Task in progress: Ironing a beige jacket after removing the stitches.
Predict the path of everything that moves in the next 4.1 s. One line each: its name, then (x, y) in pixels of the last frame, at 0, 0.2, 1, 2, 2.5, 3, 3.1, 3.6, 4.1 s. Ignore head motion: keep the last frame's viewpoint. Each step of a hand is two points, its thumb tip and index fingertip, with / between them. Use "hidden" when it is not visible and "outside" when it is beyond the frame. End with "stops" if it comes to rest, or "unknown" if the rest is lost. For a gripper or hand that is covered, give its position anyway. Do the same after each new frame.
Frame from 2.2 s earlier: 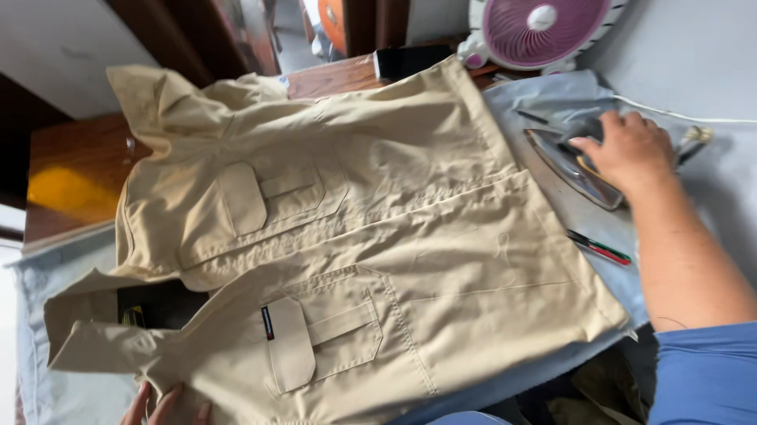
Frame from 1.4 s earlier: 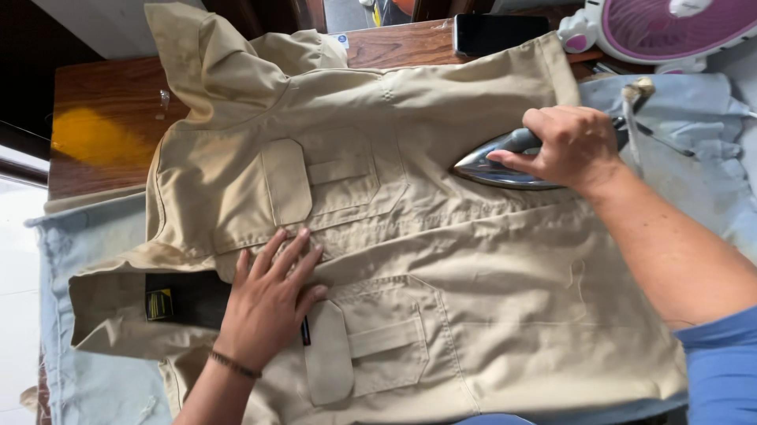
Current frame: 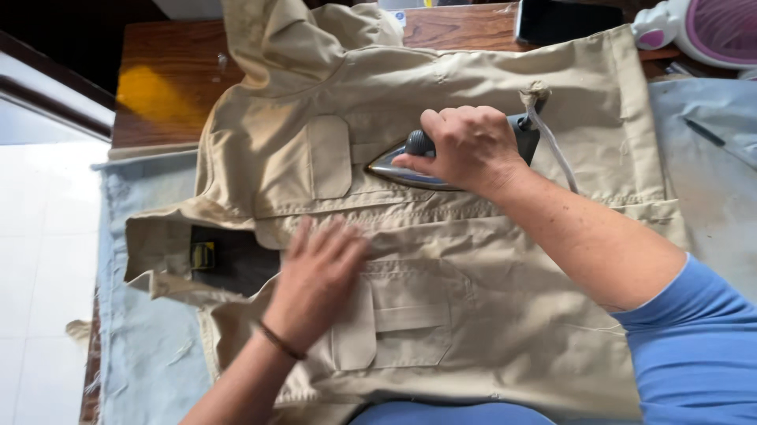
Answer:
grey and chrome clothes iron: (440, 161) (439, 167) (407, 203) (389, 203) (318, 162) (293, 154) (276, 164) (358, 164) (406, 205)
beige jacket: (408, 218) (408, 218) (408, 218) (409, 215) (420, 216) (415, 214) (412, 217) (405, 217) (390, 225)
left hand: (347, 272)/(358, 242) (166, 252)/(153, 200) (169, 256)/(136, 204) (188, 264)/(206, 266) (188, 267)/(210, 268) (189, 263)/(211, 265) (187, 264)/(209, 265) (189, 263)/(207, 262) (171, 268)/(190, 262)
right hand: (396, 170)/(445, 149) (397, 182)/(446, 157) (381, 225)/(408, 191) (359, 212)/(398, 178) (276, 161)/(317, 139) (238, 147)/(283, 136) (219, 158)/(264, 145) (320, 166)/(357, 138) (384, 234)/(413, 200)

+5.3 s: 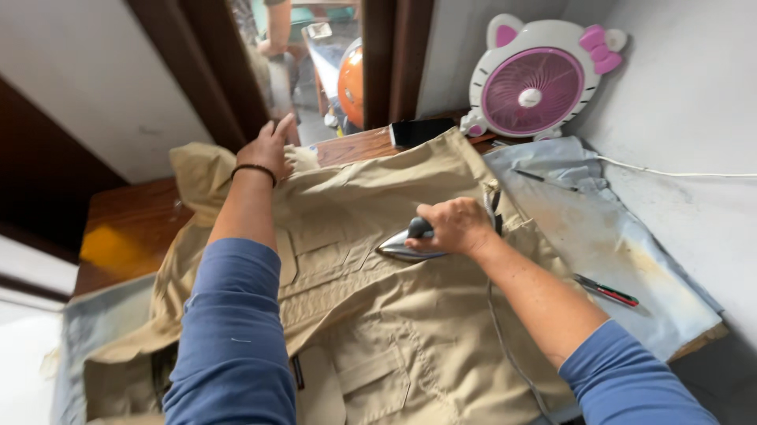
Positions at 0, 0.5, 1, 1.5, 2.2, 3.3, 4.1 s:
grey and chrome clothes iron: (428, 238) (428, 236) (428, 217) (469, 226) (462, 236) (453, 237) (384, 286)
beige jacket: (343, 295) (343, 298) (345, 311) stops
left hand: (295, 166)/(295, 122) (265, 118)/(228, 70) (284, 314)/(267, 276) (267, 316)/(260, 284) (266, 326)/(257, 311) stops
right hand: (411, 252)/(435, 229) (412, 245)/(435, 222) (399, 210)/(423, 198) (450, 240)/(472, 213) (485, 138)/(487, 144) (471, 244)/(442, 213) (351, 307)/(372, 281)

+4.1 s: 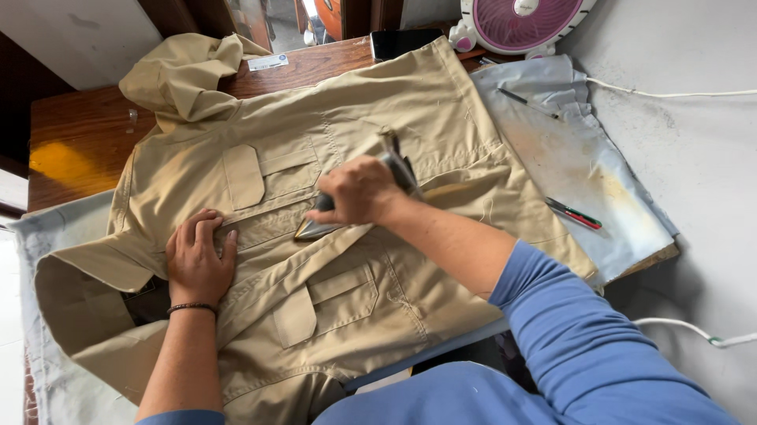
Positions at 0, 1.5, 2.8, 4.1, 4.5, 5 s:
grey and chrome clothes iron: (352, 203) (380, 182) (262, 234) (453, 121) (484, 179) (467, 172)
beige jacket: (313, 230) (313, 230) (313, 230) (313, 230) (320, 215) (326, 212)
left hand: (236, 243)/(220, 231) (241, 243)/(222, 228) (312, 326)/(297, 302) (240, 380)/(224, 328) (104, 295)/(73, 276) (111, 290)/(53, 263)
right hand: (318, 223)/(340, 198) (353, 193)/(375, 174) (218, 257)/(245, 226) (419, 118)/(461, 114) (454, 178)/(492, 164) (438, 175)/(477, 165)

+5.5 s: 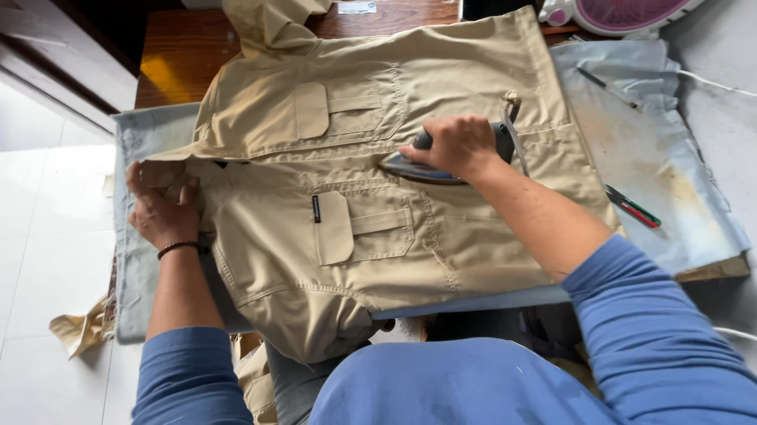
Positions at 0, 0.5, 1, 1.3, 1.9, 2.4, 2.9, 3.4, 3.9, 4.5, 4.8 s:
grey and chrome clothes iron: (440, 157) (352, 164) (360, 164) (380, 157) (426, 158) (430, 158) (401, 156) (350, 163) (348, 163) (348, 166) (356, 166)
left hand: (193, 187)/(134, 166) (203, 198)/(169, 179) (301, 222)/(296, 222) (351, 262)/(357, 253) (497, 243)/(497, 245) (556, 226)/(552, 231) (299, 339)/(303, 361) (203, 383)/(196, 354) (198, 194)/(192, 189) (144, 222)/(146, 233) (166, 214)/(165, 225)
right hand: (403, 156)/(444, 150) (319, 168)/(348, 150) (325, 167)/(356, 147) (343, 160)/(377, 140) (393, 173)/(419, 142) (402, 170)/(419, 141) (366, 164)/(398, 145) (310, 166)/(343, 145) (312, 168)/(345, 147) (312, 167)/(348, 147) (322, 168)/(356, 148)

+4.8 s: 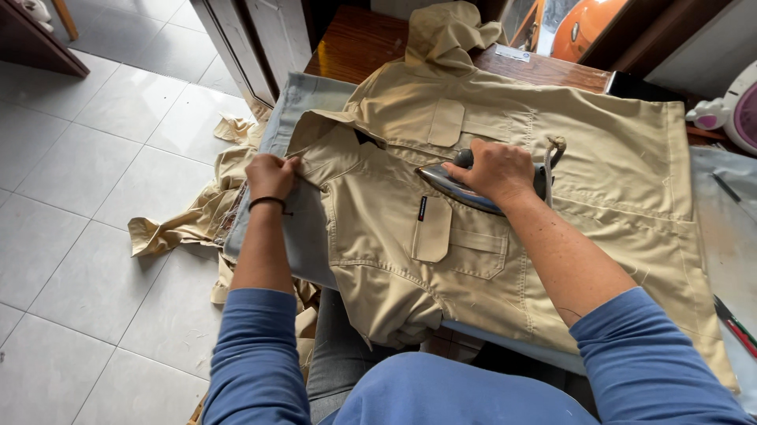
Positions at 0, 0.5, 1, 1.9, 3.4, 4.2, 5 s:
grey and chrome clothes iron: (475, 182) (461, 175) (480, 175) (469, 216) (606, 252) (530, 195) (662, 213)
left hand: (301, 162)/(294, 171) (156, 239)/(143, 251) (306, 230)/(299, 225) (399, 255)/(394, 257) (460, 320)/(477, 295) (491, 331)/(506, 308) (565, 289)/(572, 287)
right hand: (447, 173)/(480, 167) (431, 170)/(463, 162) (446, 164)/(479, 160) (436, 214)/(468, 205) (570, 238)/(617, 242) (499, 185)/(530, 180) (620, 193)/(673, 189)

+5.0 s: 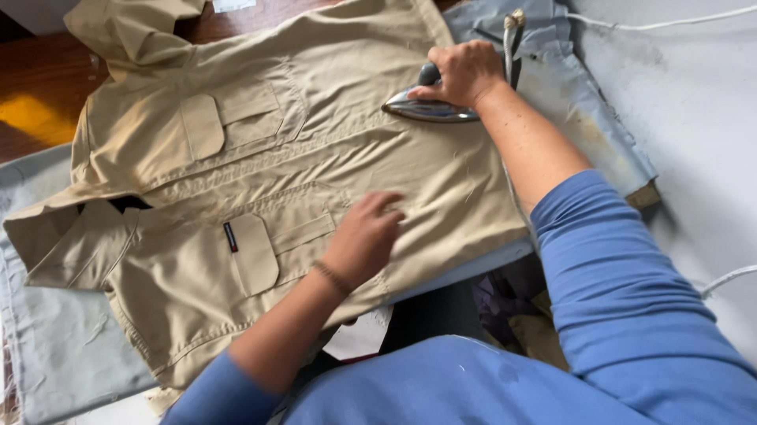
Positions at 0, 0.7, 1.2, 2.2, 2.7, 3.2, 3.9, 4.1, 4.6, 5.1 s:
grey and chrome clothes iron: (444, 98) (441, 94) (416, 119) (411, 84) (404, 96) (333, 140) (252, 171) (231, 178) (225, 185) (206, 193)
beige jacket: (278, 177) (278, 177) (278, 177) (283, 178) (269, 197) (283, 187) (273, 184) (279, 180) (290, 180) (290, 176)
left hand: (398, 227)/(403, 221) (472, 189)/(473, 191) (220, 280)/(213, 255) (279, 196)/(278, 185) (246, 255)/(253, 250) (205, 232)/(197, 239) (164, 254)/(161, 259) (154, 230)/(136, 252) (131, 224)/(102, 227) (124, 223)/(99, 225)
right hand: (401, 100)/(440, 70) (400, 100)/(440, 75) (379, 130)/(409, 109) (375, 84)/(410, 61) (376, 103)/(408, 84) (306, 150)/(328, 124) (209, 188)/(243, 158) (189, 196)/(223, 166) (185, 202)/(216, 170) (155, 218)/(178, 187)

